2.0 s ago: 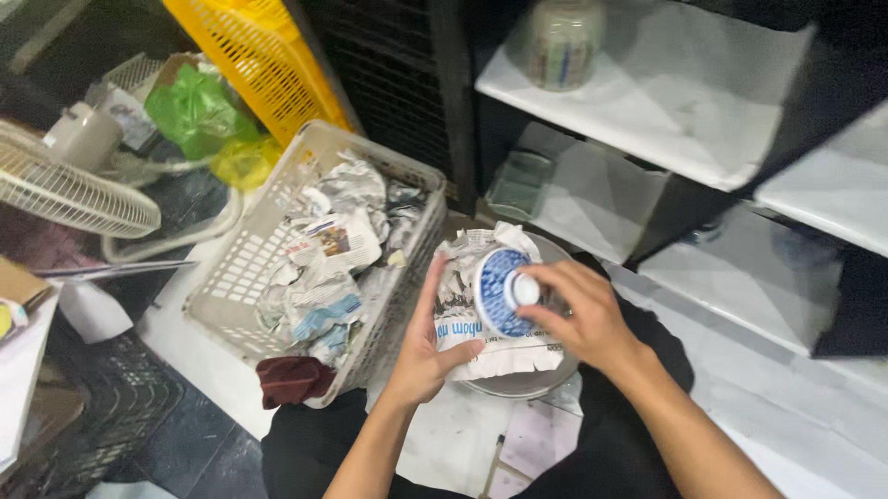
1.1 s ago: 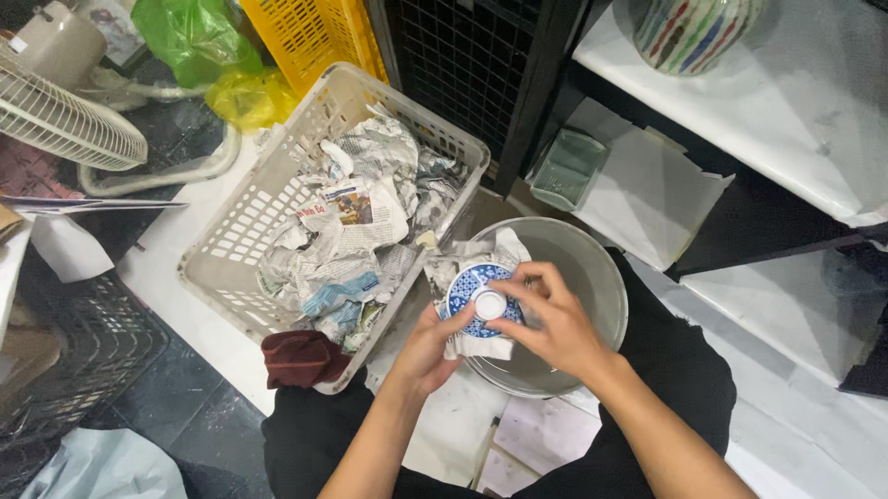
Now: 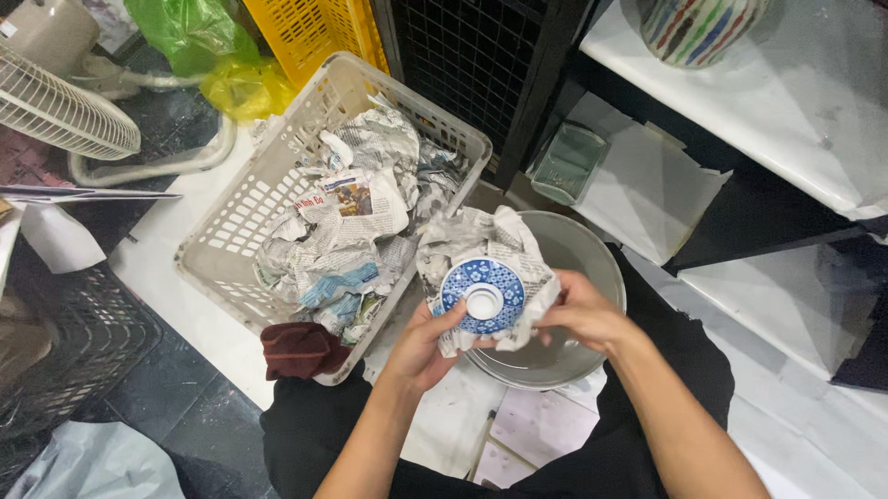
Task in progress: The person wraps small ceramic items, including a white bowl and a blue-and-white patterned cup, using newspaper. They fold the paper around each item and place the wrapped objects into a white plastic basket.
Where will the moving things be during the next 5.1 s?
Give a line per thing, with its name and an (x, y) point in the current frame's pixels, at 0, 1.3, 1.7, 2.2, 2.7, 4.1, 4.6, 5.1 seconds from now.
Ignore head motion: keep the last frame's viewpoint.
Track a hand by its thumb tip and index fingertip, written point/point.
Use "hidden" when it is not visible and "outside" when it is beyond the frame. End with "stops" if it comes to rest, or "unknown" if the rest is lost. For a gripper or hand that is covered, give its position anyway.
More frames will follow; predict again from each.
blue-and-white ceramic lid: (481, 295) (516, 291) (497, 306) (496, 321) (510, 328) hidden hidden hidden
crumpled newspaper sheet with blue headline: (488, 263) (509, 264) (503, 267) (499, 274) (512, 283) (518, 270) (493, 286) (487, 300)
left hand: (461, 304)/(475, 285) (468, 340)/(471, 287) (484, 330)/(480, 305) (487, 330)/(488, 300) (481, 323)/(486, 307) (507, 342)/(499, 292) (497, 328)/(476, 310) (487, 325)/(479, 302)
right hand: (532, 317)/(521, 296) (536, 266)/(521, 255) (514, 286)/(504, 270) (503, 292)/(496, 280) (511, 292)/(503, 279) (518, 302)/(512, 268) (505, 311)/(495, 293) (497, 308)/(494, 289)

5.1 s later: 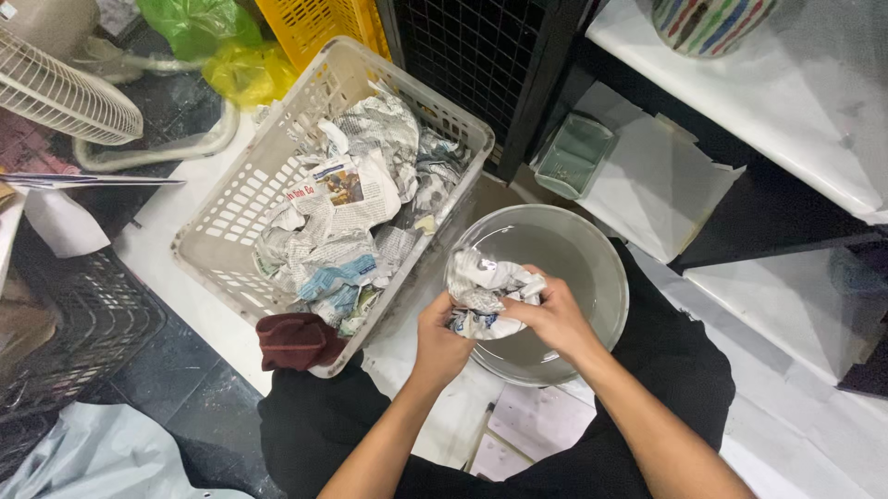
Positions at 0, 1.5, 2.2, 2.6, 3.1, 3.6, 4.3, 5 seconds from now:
crumpled newspaper sheet with blue headline: (491, 294) (467, 308) (488, 315) (494, 325) (497, 327) (497, 314) (487, 334) (490, 333)
left hand: (490, 319)/(483, 296) (459, 294)/(471, 276) (479, 305)/(488, 276) (477, 316)/(500, 306) (485, 303)/(487, 281) (481, 302)/(484, 280) (477, 308)/(472, 287) (483, 313)/(494, 278)
right hand: (501, 303)/(498, 283) (485, 315)/(477, 294) (498, 297)/(508, 264) (512, 299)/(493, 285) (512, 301)/(499, 292) (499, 291)/(522, 242) (493, 303)/(484, 252) (497, 300)/(484, 295)

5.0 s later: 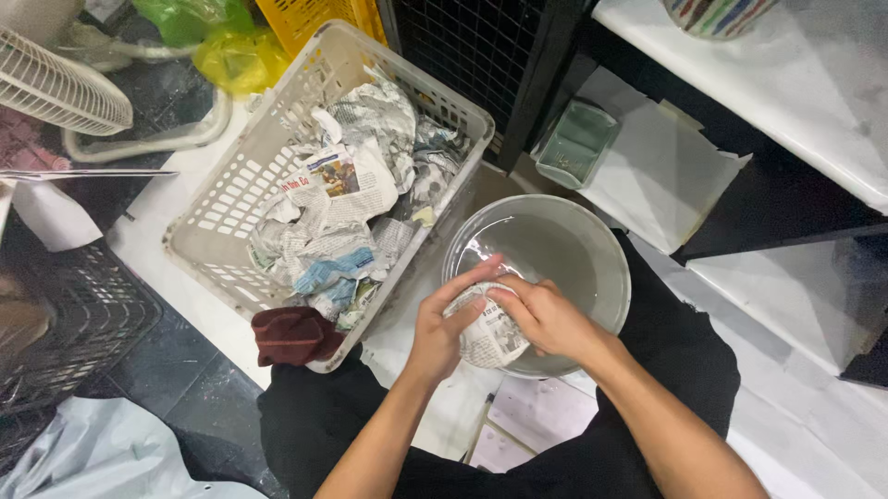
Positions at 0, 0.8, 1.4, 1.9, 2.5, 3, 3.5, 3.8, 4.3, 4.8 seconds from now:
crumpled newspaper sheet with blue headline: (490, 327) (483, 300) (446, 217) (406, 109) (397, 114) (406, 126) (414, 136) stops
newspaper sheet with light blue panel and red headline: (334, 195) (334, 195) (334, 195) (290, 191) (292, 207) (285, 209) (276, 212) (340, 202) (489, 261) (515, 301)
left hand: (483, 306)/(493, 271) (454, 283)/(471, 264) (410, 189)/(423, 172) (320, 197)/(324, 161) (348, 186)/(351, 168) (342, 200)/(342, 144) (274, 203)/(269, 192) (299, 231)/(290, 180) (442, 313)/(435, 242) (519, 337)/(488, 278)
right hand: (496, 294)/(483, 288) (506, 275)/(491, 284) (437, 200)/(434, 200) (425, 121)/(414, 98) (425, 130)/(404, 92) (391, 144)/(385, 93) (353, 188)/(363, 135) (397, 185)/(390, 180) (540, 271)/(552, 226) (570, 326)/(613, 254)

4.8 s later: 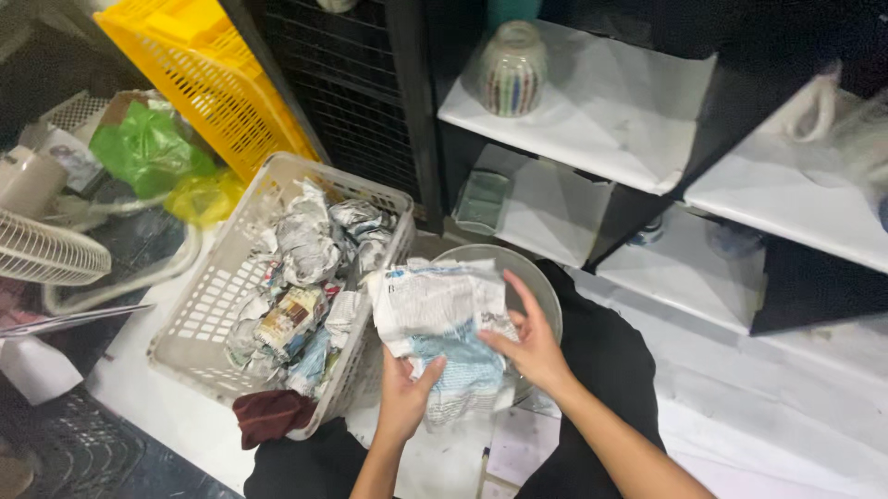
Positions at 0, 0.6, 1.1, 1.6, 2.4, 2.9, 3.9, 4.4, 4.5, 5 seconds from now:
newspaper sheet with light blue panel and red headline: (444, 333) (585, 363) (608, 386) (622, 382) (633, 373) (627, 380) (508, 397) (400, 342) (388, 339) (385, 319)
blue-and-white patterned cup: (647, 231) (647, 231) (647, 231) (647, 231) (630, 246) (730, 268) (530, 357) (426, 334) (409, 336) (398, 336)
left hand: (442, 359)/(411, 317) (574, 403)/(571, 339) (629, 436)/(612, 335) (662, 438)/(625, 324) (674, 434)/(621, 319) (664, 433)/(619, 321) (488, 376)/(499, 358) (361, 336)/(395, 313) (358, 329)/(390, 305) (342, 326)/(383, 305)
right hand: (483, 340)/(505, 276) (633, 368)/(640, 333) (639, 420)/(671, 371) (646, 442)/(676, 379) (607, 253)/(631, 229) (775, 257)/(717, 242) (530, 405)/(525, 317) (429, 376)/(434, 298) (417, 378)/(417, 302) (403, 373)/(396, 305)

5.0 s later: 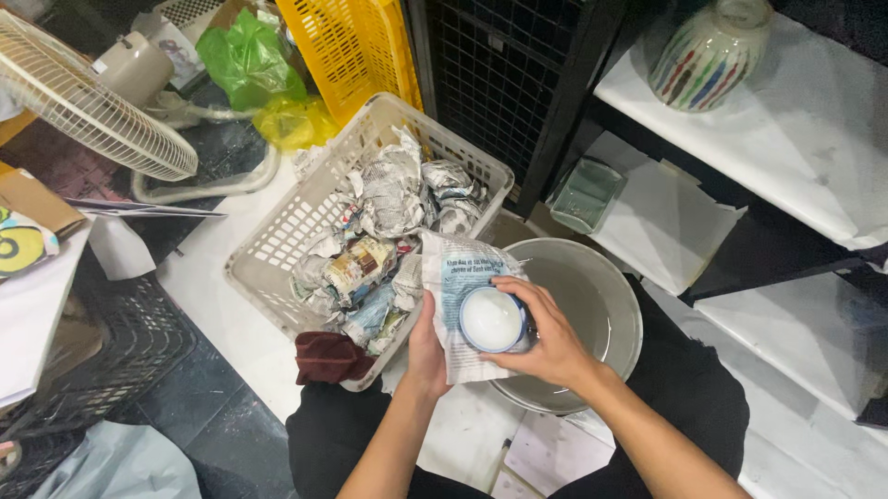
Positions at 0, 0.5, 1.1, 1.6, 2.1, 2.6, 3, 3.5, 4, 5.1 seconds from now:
newspaper sheet with light blue panel and red headline: (462, 294) (467, 289) (461, 279) (465, 276) (467, 268) (473, 269) (473, 267) (468, 267) (469, 276) (491, 302)
blue-and-white patterned cup: (493, 320) (474, 320) (460, 311) (484, 312) (504, 314) (512, 309) (513, 312) (480, 314) (483, 320) (508, 347)
left hand: (426, 292)/(469, 280) (474, 327)/(472, 296) (465, 324)/(461, 295) (455, 310)/(480, 298) (447, 315)/(479, 292) (501, 352)/(499, 306) (508, 355)/(502, 309) (476, 321)/(478, 305) (488, 329)/(489, 307) (491, 350)/(494, 296)
right hand: (486, 360)/(498, 287) (509, 316)/(532, 266) (510, 345)/(496, 308) (492, 332)/(499, 291) (524, 309)/(527, 281) (532, 305)/(532, 274) (531, 309)/(530, 279) (503, 366)/(502, 299) (481, 360)/(503, 284) (477, 374)/(510, 315)

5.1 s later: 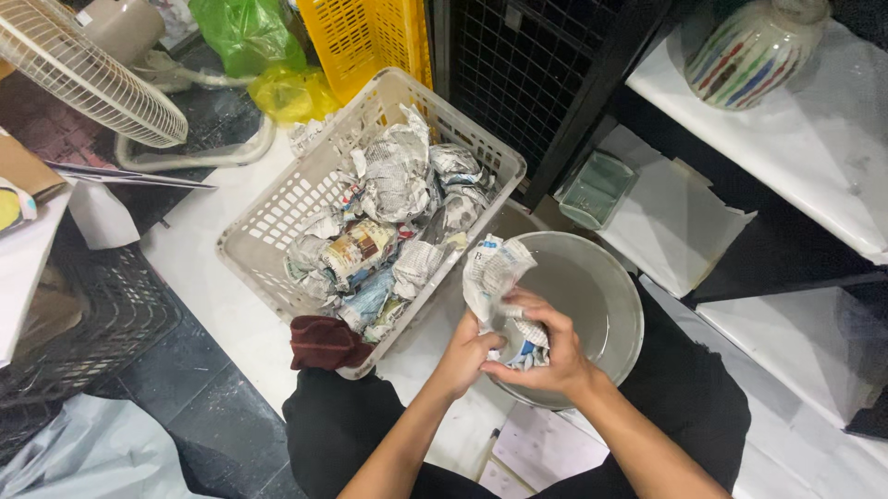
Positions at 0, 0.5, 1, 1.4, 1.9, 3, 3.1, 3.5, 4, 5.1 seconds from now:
newspaper sheet with light blue panel and red headline: (502, 294) (522, 296) (536, 315) (531, 323) (526, 331) (518, 363) (517, 354) (518, 322) (504, 323) (496, 303)
left hand: (498, 343)/(502, 288) (499, 346)/(509, 297) (516, 376)/(518, 306) (510, 378)/(509, 310) (528, 410)/(520, 308) (525, 397)/(509, 372) (521, 385)/(503, 364) (489, 328)/(471, 269) (497, 317)/(500, 279) (492, 318)/(482, 280)
right hand: (485, 368)/(526, 309) (510, 359)/(544, 338) (526, 366)/(553, 354) (541, 356)/(529, 346) (547, 357)/(539, 360) (560, 361)/(544, 345) (543, 339)/(541, 298) (536, 312)/(515, 282) (517, 311)/(501, 285) (500, 308)/(514, 265)

